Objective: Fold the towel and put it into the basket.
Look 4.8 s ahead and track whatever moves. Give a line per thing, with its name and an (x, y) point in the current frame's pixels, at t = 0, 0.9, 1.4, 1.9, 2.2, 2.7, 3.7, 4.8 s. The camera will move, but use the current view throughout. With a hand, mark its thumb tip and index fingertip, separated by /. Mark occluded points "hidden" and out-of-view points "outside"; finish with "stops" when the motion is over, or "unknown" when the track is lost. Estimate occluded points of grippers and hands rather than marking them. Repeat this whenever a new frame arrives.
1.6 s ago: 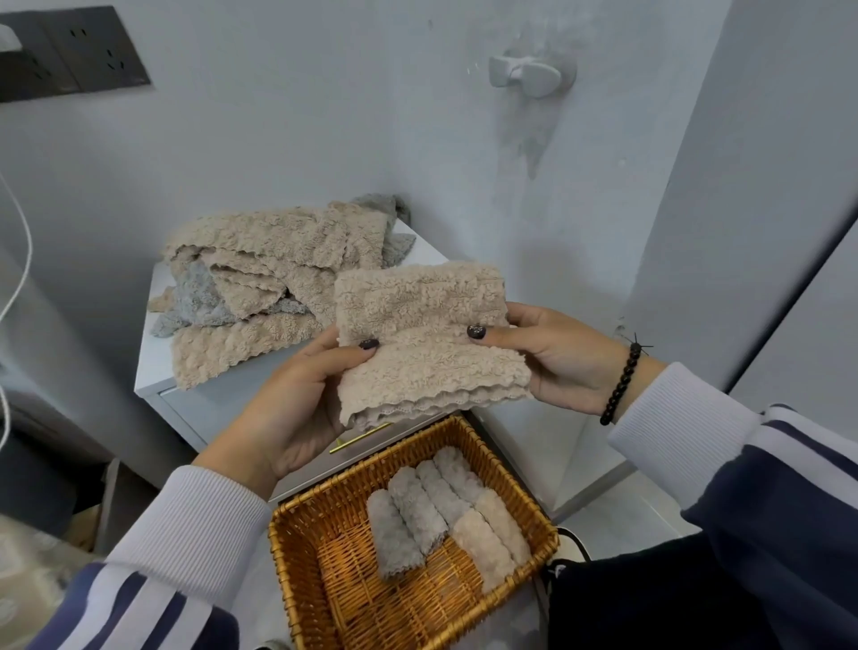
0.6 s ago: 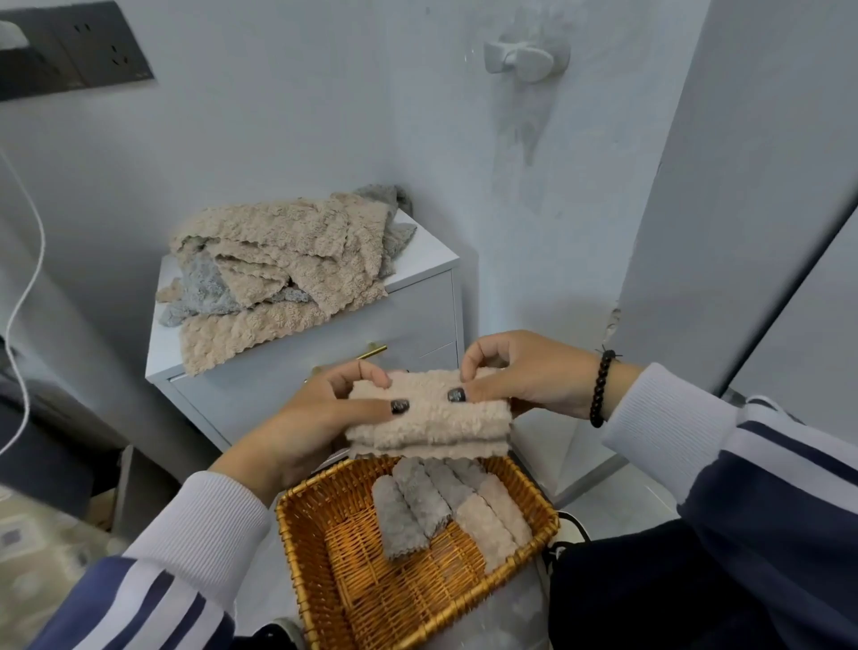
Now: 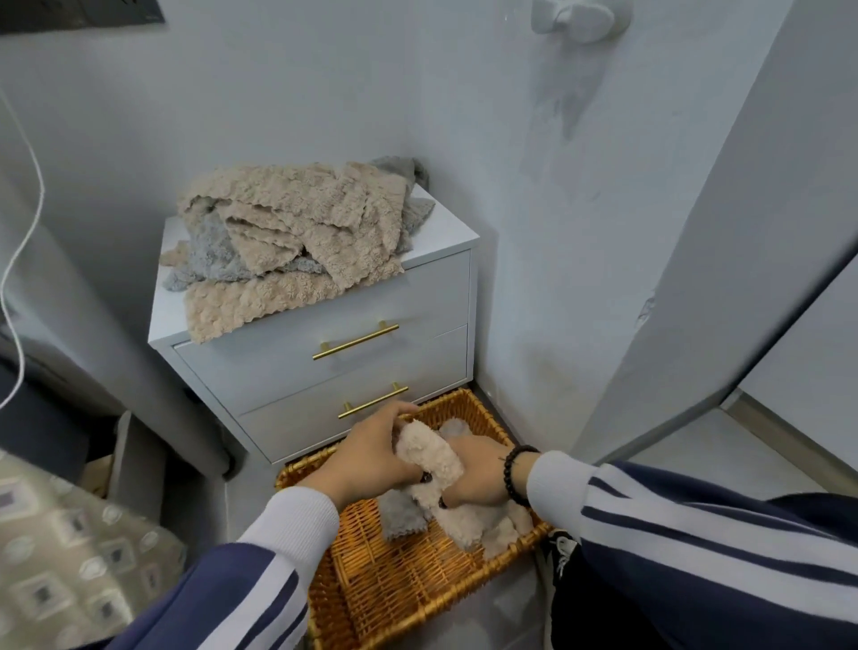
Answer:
beige textured towel: (434, 469) (427, 510) (441, 500) (420, 530) (437, 513) (446, 514) (459, 525) (423, 550)
left hand: (429, 473)/(424, 404) (412, 523)/(414, 516) (429, 502)/(441, 513) (397, 505)/(372, 510) (421, 498)/(390, 503) (417, 461)/(391, 478) (426, 467)/(389, 479) (344, 416)/(329, 416)
right hand: (438, 503)/(434, 479) (441, 543)/(450, 520) (436, 525)/(459, 495) (431, 547)/(434, 535) (443, 530)/(461, 517) (439, 562)/(436, 557) (457, 550)/(436, 525) (441, 397)/(400, 400)

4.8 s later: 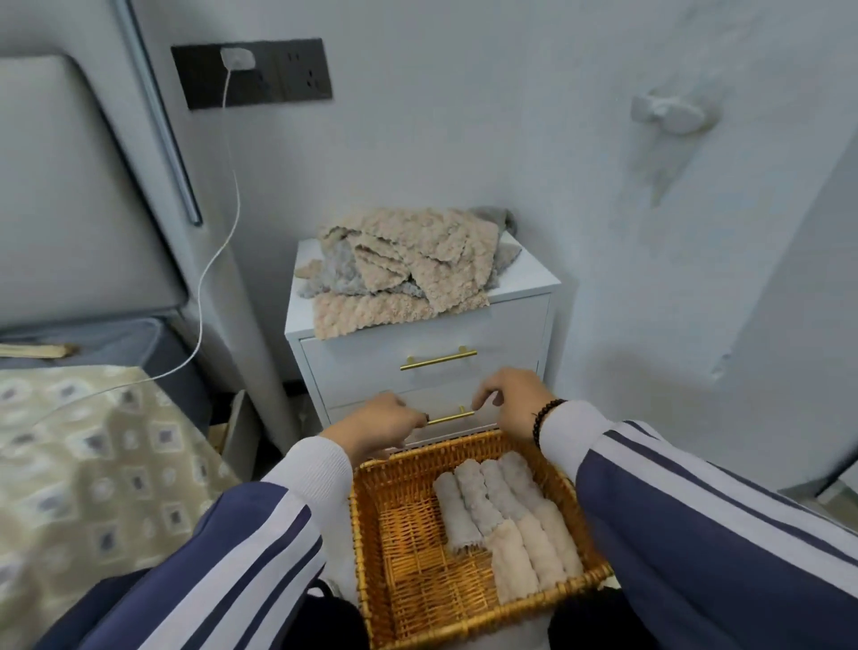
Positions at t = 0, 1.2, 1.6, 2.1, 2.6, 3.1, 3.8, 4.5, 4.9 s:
beige textured towel: (409, 232) (389, 216) (375, 212) (382, 238) (402, 309) (442, 440) (461, 389) (465, 357) (447, 373)
left hand: (427, 414)/(414, 412) (379, 291)/(383, 285) (379, 270)/(393, 281) (379, 281)/(372, 271) (397, 322)/(424, 288) (406, 376)/(441, 369) (383, 341)/(383, 334) (385, 305)/(388, 306) (406, 311)/(422, 327)
right hand: (511, 414)/(474, 411) (431, 277)/(436, 243) (426, 258)/(422, 229) (397, 341)/(380, 305) (463, 301)/(441, 288) (446, 382)/(424, 320) (486, 360)/(514, 350) (541, 282)/(554, 302) (448, 307)/(439, 277)

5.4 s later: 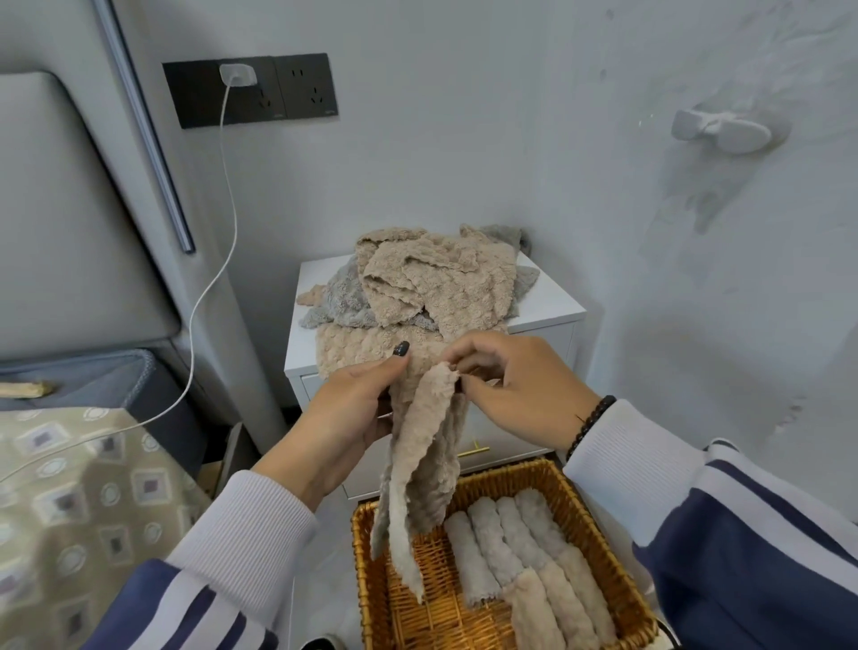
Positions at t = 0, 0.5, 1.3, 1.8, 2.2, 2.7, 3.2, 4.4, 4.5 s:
beige textured towel: (424, 462) (459, 474) (488, 480) (458, 422) (459, 433) (468, 414) (432, 386) (457, 377) (455, 374)
left hand: (406, 358)/(436, 377) (423, 363)/(457, 378) (447, 369)/(473, 381) (428, 373)/(442, 350) (442, 355)/(434, 326) (439, 340)/(441, 335) (319, 306)/(326, 307) (354, 350)/(368, 340) (351, 346)/(365, 338)
right hand: (455, 375)/(435, 368) (443, 368)/(445, 377) (471, 369)/(478, 375) (492, 382)/(500, 374) (497, 353)/(506, 312) (474, 367)/(477, 343) (534, 384)/(518, 372) (556, 371)/(557, 357) (549, 360)/(550, 351)

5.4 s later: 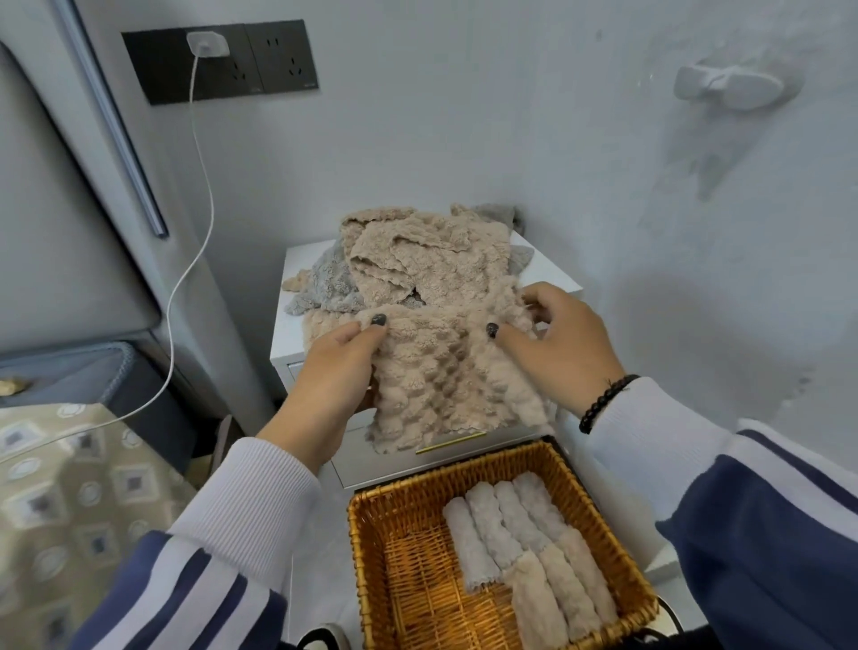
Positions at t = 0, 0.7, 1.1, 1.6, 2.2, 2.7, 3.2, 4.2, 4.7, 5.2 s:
beige textured towel: (449, 375) (453, 410) (445, 378) (475, 409) (521, 446) (614, 371) (636, 349) (464, 441) (450, 501) (466, 539)
left hand: (384, 323)/(396, 343) (454, 339)/(446, 357) (406, 324)/(404, 318) (432, 347)/(435, 350) (490, 395)/(484, 400) (525, 338)/(539, 343) (538, 322)/(554, 331) (368, 419)/(411, 409) (419, 489)/(420, 446) (450, 540)/(445, 479)
right hand: (495, 318)/(505, 298) (478, 370)/(437, 342) (502, 331)/(512, 295) (506, 357)/(497, 354) (526, 377)/(520, 373) (663, 316)/(623, 314) (664, 353)/(624, 330) (529, 386)/(520, 412) (463, 527)/(448, 450) (481, 557)/(476, 545)

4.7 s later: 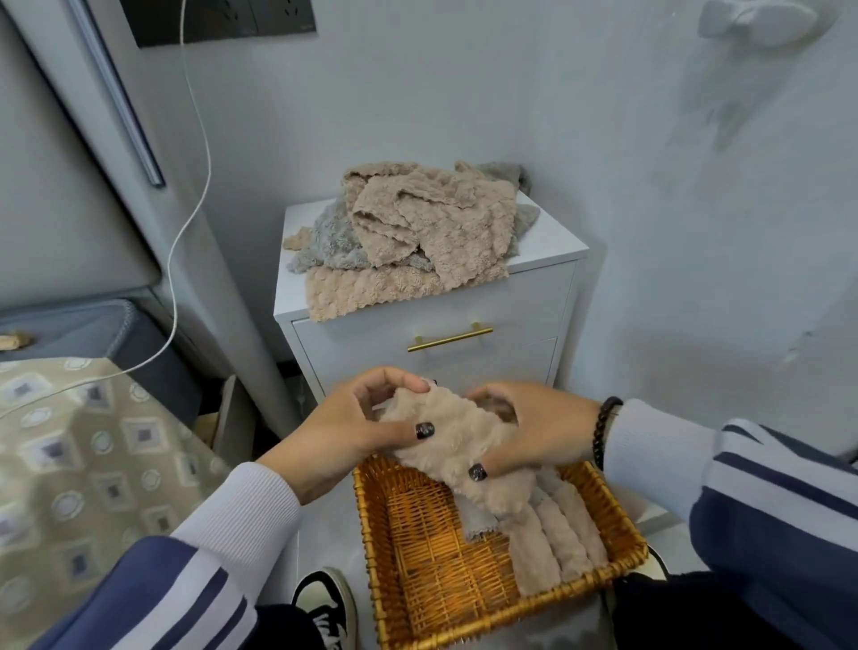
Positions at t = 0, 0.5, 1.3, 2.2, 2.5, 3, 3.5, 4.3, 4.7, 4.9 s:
beige textured towel: (456, 446) (467, 489) (469, 560) (491, 553) (497, 555) (504, 555) (506, 551) stops
left hand: (425, 436)/(426, 396) (452, 489)/(448, 433) (440, 534)/(452, 528) (432, 532)/(450, 515) (467, 505)/(471, 496) (490, 487)/(483, 482) (465, 484)/(461, 477) (468, 467)/(468, 459) (476, 434)/(465, 406) (456, 394)/(446, 370)
right hand: (468, 472)/(452, 403) (482, 505)/(477, 495) (477, 572)/(478, 576) (488, 575)/(493, 580) (492, 589)/(477, 569) (482, 569)/(477, 554) (495, 562)/(479, 534) (548, 468)/(540, 445) (526, 419)/(521, 401) (493, 386)/(492, 360)

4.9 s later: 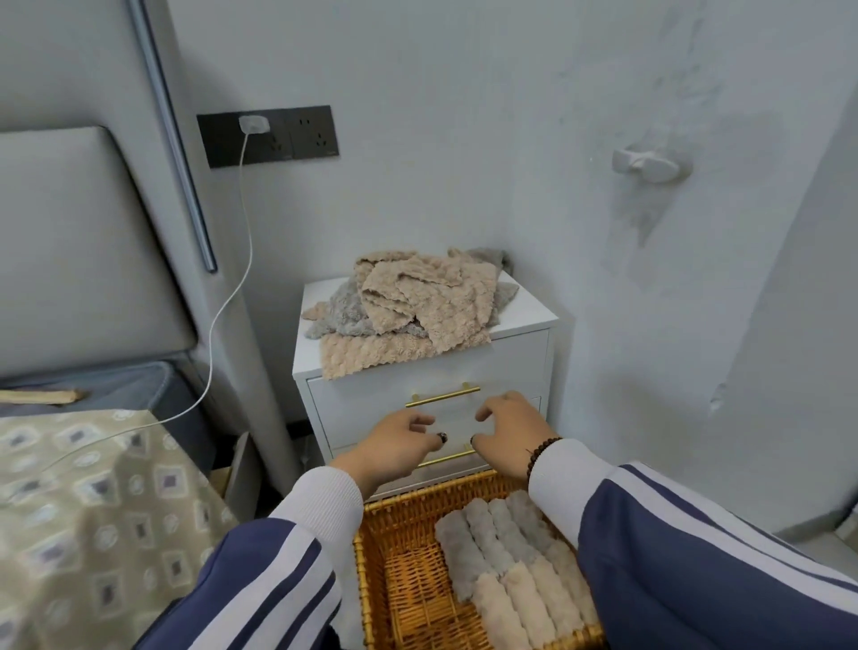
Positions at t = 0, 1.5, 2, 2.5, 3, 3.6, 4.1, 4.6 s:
beige textured towel: (446, 300) (438, 304) (445, 337) (448, 405) (448, 446) (455, 454) (449, 424) (477, 481)
left hand: (441, 436)/(435, 418) (392, 325)/(395, 328) (420, 341)/(433, 325) (454, 338)/(470, 341) (393, 424)/(390, 414) (391, 349)/(394, 365) (430, 350)/(438, 364) (442, 365)/(451, 376)
right hand: (473, 430)/(473, 410) (421, 344)/(414, 322) (465, 380)/(454, 376) (475, 367)/(473, 335) (514, 330)/(522, 347) (517, 338)/(506, 344) (473, 358)/(472, 360) (461, 352)/(459, 352)

